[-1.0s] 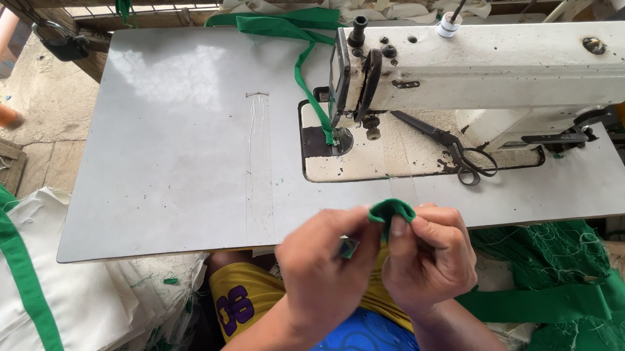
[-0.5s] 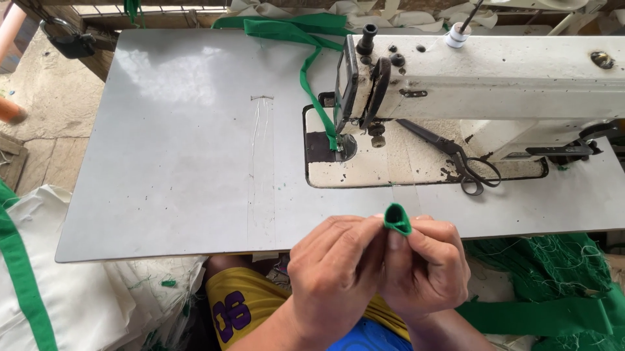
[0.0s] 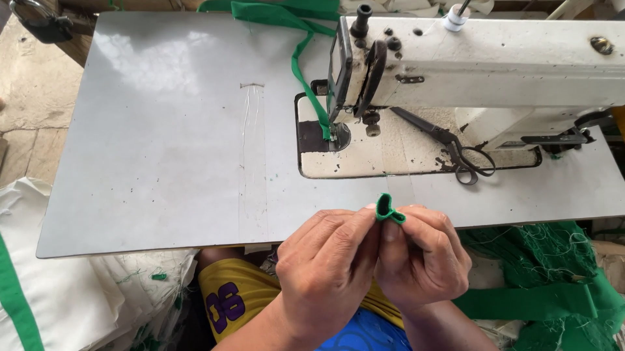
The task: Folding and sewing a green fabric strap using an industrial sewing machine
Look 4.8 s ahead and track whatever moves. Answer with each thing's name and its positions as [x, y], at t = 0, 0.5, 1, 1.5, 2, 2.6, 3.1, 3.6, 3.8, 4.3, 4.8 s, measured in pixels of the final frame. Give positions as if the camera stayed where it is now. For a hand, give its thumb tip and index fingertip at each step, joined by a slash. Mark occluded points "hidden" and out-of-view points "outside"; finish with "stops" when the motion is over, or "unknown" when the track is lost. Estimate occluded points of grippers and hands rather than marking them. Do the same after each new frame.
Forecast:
green fabric strip: [388, 210] [371, 212] [355, 211] [338, 239] [331, 224] [354, 246] [341, 239] [338, 229] [335, 230] [325, 227] [324, 226]
left hand: [380, 220]/[375, 209] [368, 223]/[366, 214] [351, 230]/[354, 215] [347, 249]/[342, 210] [330, 210]/[329, 206] [341, 222]/[340, 219] [333, 215]/[334, 210] [332, 212]/[334, 209] [331, 211]/[334, 210] [328, 207]/[323, 201] [327, 192]/[327, 194]
right hand: [395, 222]/[399, 221] [374, 222]/[382, 219] [360, 222]/[364, 216] [352, 238]/[347, 231] [324, 239]/[342, 229] [358, 223]/[349, 222] [332, 226]/[330, 218] [324, 249]/[337, 227] [330, 251]/[330, 246] [322, 238]/[329, 217] [324, 222]/[323, 221]

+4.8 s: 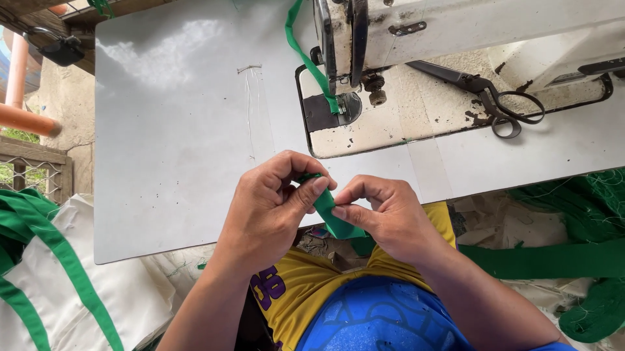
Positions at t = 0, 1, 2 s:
green fabric strip: [332, 214] [354, 177] [353, 184]
left hand: [326, 181]/[326, 182] [343, 121]/[335, 119] [346, 125]/[338, 115]
right hand: [334, 208]/[334, 207] [353, 148]/[352, 145] [351, 144]/[351, 146]

